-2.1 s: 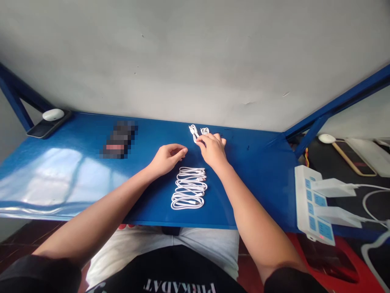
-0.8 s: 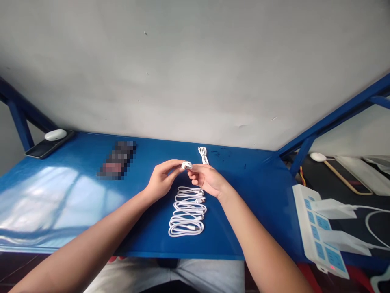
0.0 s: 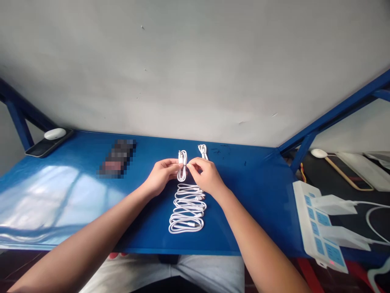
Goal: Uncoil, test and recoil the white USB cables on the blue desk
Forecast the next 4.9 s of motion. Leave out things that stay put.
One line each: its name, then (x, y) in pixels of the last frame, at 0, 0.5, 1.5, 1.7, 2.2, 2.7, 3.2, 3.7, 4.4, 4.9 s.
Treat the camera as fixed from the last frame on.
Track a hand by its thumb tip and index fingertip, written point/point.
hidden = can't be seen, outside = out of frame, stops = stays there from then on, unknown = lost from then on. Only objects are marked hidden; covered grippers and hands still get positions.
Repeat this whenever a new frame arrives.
white USB cable: (182, 166) (179, 161) (185, 167) (183, 169) (183, 171) (172, 160) (191, 174) (191, 179) (190, 183) (190, 183)
white USB cable: (204, 152) (204, 152) (204, 152) (204, 152) (204, 152) (204, 152) (204, 152) (204, 152) (197, 155) (188, 162)
black twist tie: (184, 165) (185, 162) (187, 166) (187, 168) (193, 169) (201, 160) (227, 150) (216, 150) hidden hidden
left hand: (183, 165)/(184, 164) (181, 163)/(181, 160) (186, 166)/(185, 164) (186, 167)/(186, 165) (184, 171)/(189, 166) (175, 158)/(178, 156) (189, 172)/(194, 169) (189, 181)/(194, 171) (188, 172)/(189, 168) (185, 166)/(187, 162)
right hand: (188, 165)/(188, 171) (189, 161)/(188, 166) (190, 163)/(189, 168) (189, 167)/(190, 170) (192, 169)/(192, 171) (199, 160)/(200, 164) (230, 151)/(228, 153) (220, 151)/(220, 151) (199, 159)/(199, 159) (185, 169)/(183, 174)

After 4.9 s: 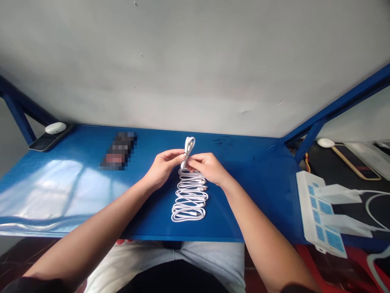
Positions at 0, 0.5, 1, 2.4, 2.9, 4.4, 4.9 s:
white USB cable: (188, 151) (186, 152) (186, 153) (185, 155) (185, 155) (190, 159) (191, 162)
black twist tie: hidden (183, 157) (186, 158) (189, 157) (192, 159) (234, 143) (236, 142)
left hand: (185, 157)/(188, 153) (186, 161)/(179, 151) (187, 162)/(188, 155) (188, 161)/(184, 155) (186, 161)/(183, 154) (188, 162)/(193, 161) (189, 163)/(193, 160)
right hand: (185, 160)/(183, 165) (185, 159)/(183, 161) (187, 158)/(187, 161) (190, 155)/(190, 157) (191, 158)/(196, 163) (238, 144)/(234, 143) (238, 142)/(235, 141)

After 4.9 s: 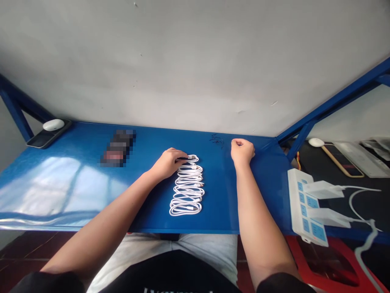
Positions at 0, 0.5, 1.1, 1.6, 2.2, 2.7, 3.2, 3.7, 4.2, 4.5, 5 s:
white USB cable: (188, 160) (186, 159) (187, 159) (189, 161) (190, 158) (194, 156) (189, 154) (180, 154) (179, 154) (180, 154) (186, 152)
black twist tie: (232, 141) (213, 143) hidden hidden hidden hidden hidden hidden hidden hidden hidden
left hand: (187, 161)/(191, 158) (183, 163)/(187, 155) (185, 163)/(187, 158) (185, 161)/(186, 159) (186, 158)/(187, 159) (187, 157)/(187, 161) (184, 152)/(186, 146) (164, 145)/(162, 140) (172, 151)/(170, 148) (182, 155)/(176, 145) (183, 150)/(183, 149)
right hand: (234, 141)/(231, 140) (215, 146)/(213, 147) (191, 161)/(190, 158) (195, 160)/(193, 156) (197, 159)/(197, 156) (197, 162)/(202, 162) (196, 151)/(202, 151) (208, 145)/(214, 141) (192, 153)/(197, 151) (191, 152)/(197, 152) (191, 152)/(195, 147)

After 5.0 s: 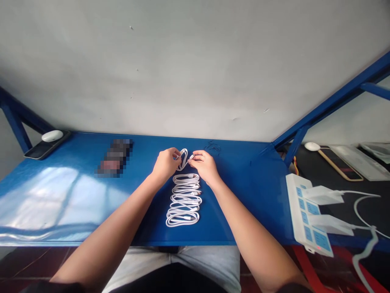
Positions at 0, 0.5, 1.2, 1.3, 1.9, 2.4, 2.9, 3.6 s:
left hand: (181, 158)/(181, 157) (183, 155)/(181, 151) (187, 158)/(185, 152) (186, 157)/(185, 152) (190, 162)/(191, 157) (191, 168)/(189, 151) (182, 166)/(187, 159) (157, 146)/(156, 143)
right hand: (188, 160)/(192, 154) (191, 156)/(195, 151) (190, 156)/(193, 153) (191, 156)/(194, 154) (190, 158)/(187, 156) (191, 156)/(194, 157) (196, 161)/(197, 156) (222, 148)/(219, 152)

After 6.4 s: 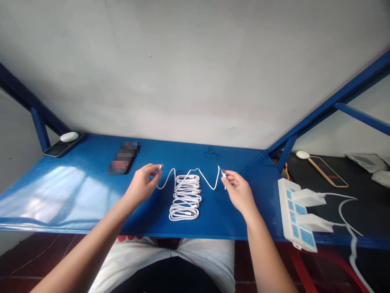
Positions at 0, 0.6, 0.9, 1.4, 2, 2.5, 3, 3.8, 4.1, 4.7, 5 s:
white USB cable: (190, 173) (188, 177) (184, 173) (182, 157) (176, 152) (178, 153) (179, 155) (182, 157) (180, 157) (163, 153) (152, 148)
left hand: (163, 171)/(165, 169) (176, 174)/(178, 174) (177, 165)/(178, 167) (178, 149)/(181, 152) (177, 145)/(179, 149) (183, 148)/(174, 151) (189, 156)/(182, 152) (190, 158)/(190, 155) (186, 154)/(190, 155) (162, 141)/(161, 144) (147, 134)/(149, 140)
right hand: (222, 176)/(222, 173) (198, 180)/(198, 171) (192, 167)/(186, 168) (185, 148)/(179, 147) (187, 165)/(193, 166) (189, 155)/(188, 158) (203, 147)/(207, 150) (194, 155)/(198, 144) (193, 155)/(190, 151) (196, 151)/(196, 153) (199, 148)/(199, 149)

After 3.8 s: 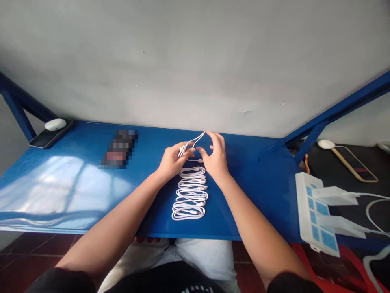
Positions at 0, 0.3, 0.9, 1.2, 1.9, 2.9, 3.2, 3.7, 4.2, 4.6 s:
white USB cable: (185, 149) (183, 149) (161, 145) (148, 139) (182, 149) (185, 157) (182, 156) (180, 151) (173, 150) (186, 156)
left hand: (195, 150)/(195, 146) (191, 146)/(195, 147) (158, 130)/(159, 134) (138, 120)/(143, 128) (194, 147)/(191, 148) (198, 154)/(194, 152) (189, 142)/(191, 146) (183, 136)/(185, 142) (181, 137)/(180, 139) (193, 143)/(195, 152)
right hand: (200, 146)/(205, 132) (199, 146)/(195, 142) (202, 142)/(202, 144) (207, 138)/(206, 139) (194, 161)/(191, 161) (205, 144)/(202, 148) (191, 156)/(186, 152) (191, 156)/(187, 156) (194, 158)/(198, 155) (186, 158)/(192, 155)

